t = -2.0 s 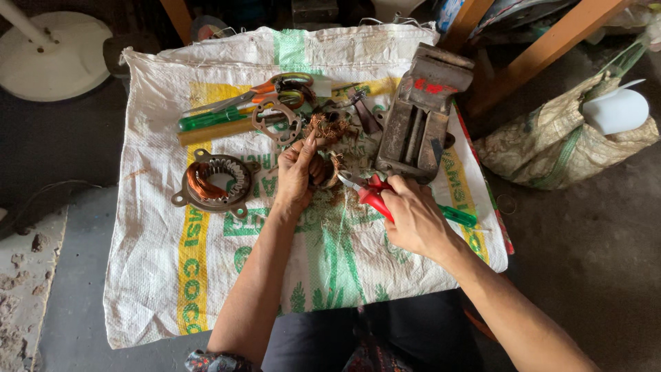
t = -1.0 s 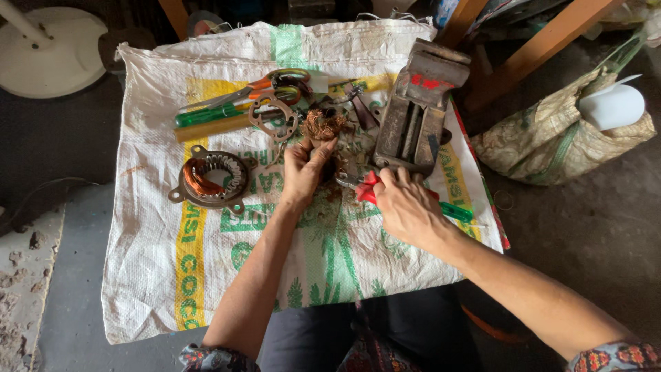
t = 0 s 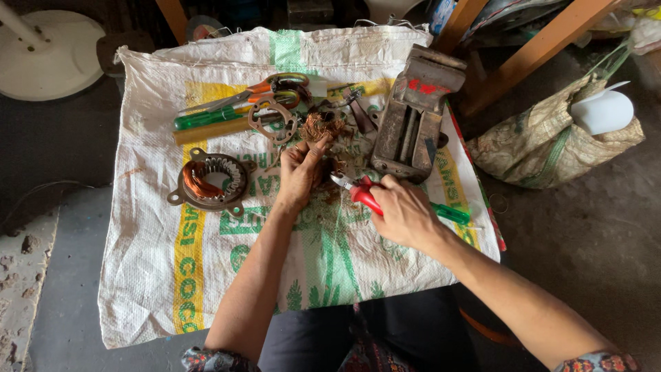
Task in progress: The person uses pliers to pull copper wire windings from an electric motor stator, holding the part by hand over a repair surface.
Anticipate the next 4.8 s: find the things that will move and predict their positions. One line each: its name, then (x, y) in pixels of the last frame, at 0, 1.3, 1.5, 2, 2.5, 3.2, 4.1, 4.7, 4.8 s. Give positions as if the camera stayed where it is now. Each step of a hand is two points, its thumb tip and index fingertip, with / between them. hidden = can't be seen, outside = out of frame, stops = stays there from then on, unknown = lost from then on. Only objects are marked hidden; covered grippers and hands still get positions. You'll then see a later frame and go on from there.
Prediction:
red-handled pliers: (362, 192) (359, 195) (359, 194) (360, 197) (360, 197) (379, 190) (359, 195) (355, 193) (353, 192)
left hand: (320, 144)/(324, 154) (320, 151)/(323, 154) (325, 151)/(326, 154) (330, 164)/(327, 157) (328, 156)/(329, 154) stops
right hand: (381, 211)/(380, 207) (342, 203)/(377, 177) (341, 204)/(376, 179) (354, 218)/(376, 204) (374, 222)/(374, 201) (399, 218)/(383, 206) (381, 217)/(377, 210) (367, 206)/(368, 182) (347, 210)/(370, 181)

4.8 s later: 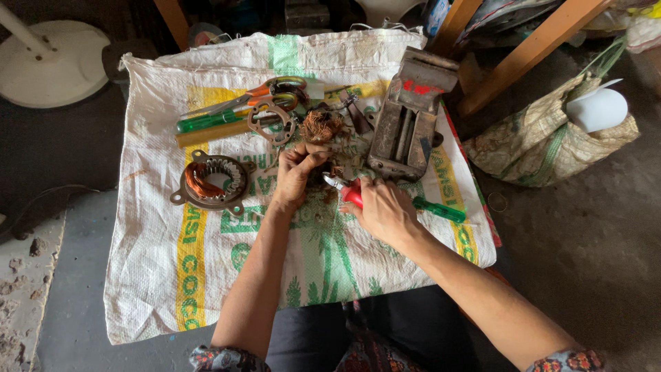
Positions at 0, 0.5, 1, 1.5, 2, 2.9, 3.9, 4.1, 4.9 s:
left hand: (321, 156)/(324, 152) (321, 159)/(323, 152) (321, 161)/(323, 152) (325, 160)/(327, 152) (323, 158)/(326, 151) (277, 137)/(312, 138) (309, 149)/(321, 140) (307, 148)/(321, 138) (297, 142)/(318, 136)
right hand: (346, 209)/(368, 180) (332, 219)/(367, 179) (333, 211)/(366, 186) (334, 211)/(365, 197) (358, 214)/(364, 196) (334, 203)/(360, 203) (343, 222)/(355, 215) (345, 217)/(349, 211) (357, 222)/(343, 212)

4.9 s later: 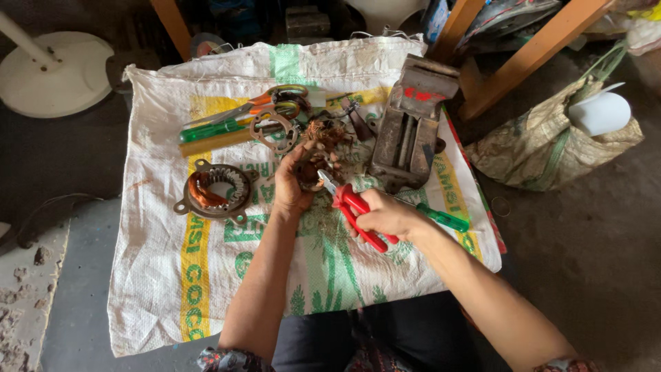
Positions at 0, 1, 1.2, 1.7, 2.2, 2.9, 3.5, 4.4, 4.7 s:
red-handled pliers: (348, 202) (355, 198) (357, 200) (351, 192) (350, 192) (349, 200) (350, 196) (367, 185) (373, 177)
right hand: (360, 228)/(345, 219) (373, 229)/(361, 221) (374, 230)/(363, 222) (360, 219)/(353, 216) (359, 216)/(365, 214) (336, 228)/(349, 200) (348, 211)/(347, 195) (387, 209)/(386, 192) (397, 199)/(392, 175)

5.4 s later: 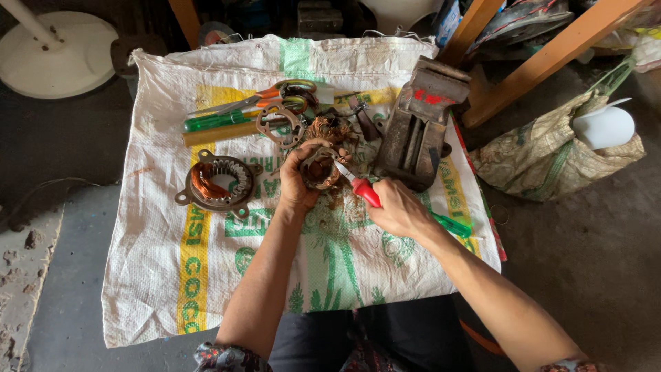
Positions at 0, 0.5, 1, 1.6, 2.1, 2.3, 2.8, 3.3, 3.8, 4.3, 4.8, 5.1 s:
red-handled pliers: (364, 189) (361, 199) (351, 197) (341, 199) (360, 209) (358, 214) (357, 209) (349, 208) (350, 204) (343, 202) (352, 205) (356, 203)
left hand: (306, 150)/(326, 142) (297, 149)/(318, 140) (306, 151)/(321, 142) (296, 148)/(309, 139) (294, 147)/(317, 139) (294, 148)/(317, 139) (296, 150)/(321, 142) (298, 147)/(316, 137) (293, 140)/(309, 133) (296, 145)/(313, 137) (299, 146)/(317, 137) (302, 146)/(316, 138)
right hand: (374, 209)/(381, 210) (384, 227)/(380, 207) (371, 226)/(368, 205) (354, 221)/(360, 212) (369, 239)/(361, 224) (370, 242)/(352, 231) (370, 234)/(351, 223) (371, 230)/(351, 224) (365, 225)/(351, 221) (356, 225)/(359, 208) (359, 230)/(360, 209) (356, 230)/(369, 221)

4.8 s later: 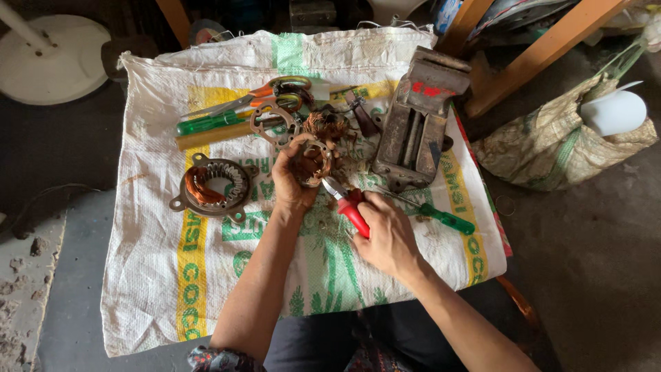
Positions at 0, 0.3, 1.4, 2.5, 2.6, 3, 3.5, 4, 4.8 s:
right hand: (358, 232)/(358, 211) (356, 232)/(368, 222) (370, 233)/(366, 227) (367, 230)/(372, 200) (373, 232)/(369, 219) (367, 231)/(361, 230) (363, 229)/(361, 230) (353, 218)/(371, 199) (334, 233)/(369, 227)

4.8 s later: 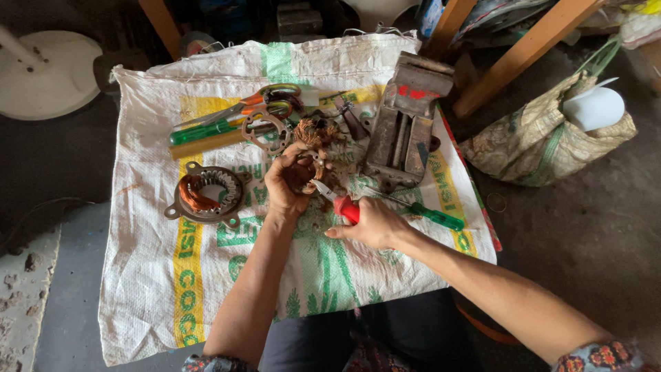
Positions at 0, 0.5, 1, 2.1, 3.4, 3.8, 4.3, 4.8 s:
left hand: (290, 156)/(306, 146) (293, 154)/(308, 144) (295, 154)/(310, 145) (290, 160)/(298, 150) (298, 159)/(307, 147) (298, 160)/(308, 147) (297, 154)/(311, 145) (307, 161)/(318, 152)
right hand: (329, 234)/(364, 228) (364, 233)/(356, 203) (378, 236)/(374, 219) (356, 228)/(357, 213) (351, 227)/(355, 211) (339, 231)/(358, 227) (335, 235)/(365, 229) (388, 212)/(385, 204)

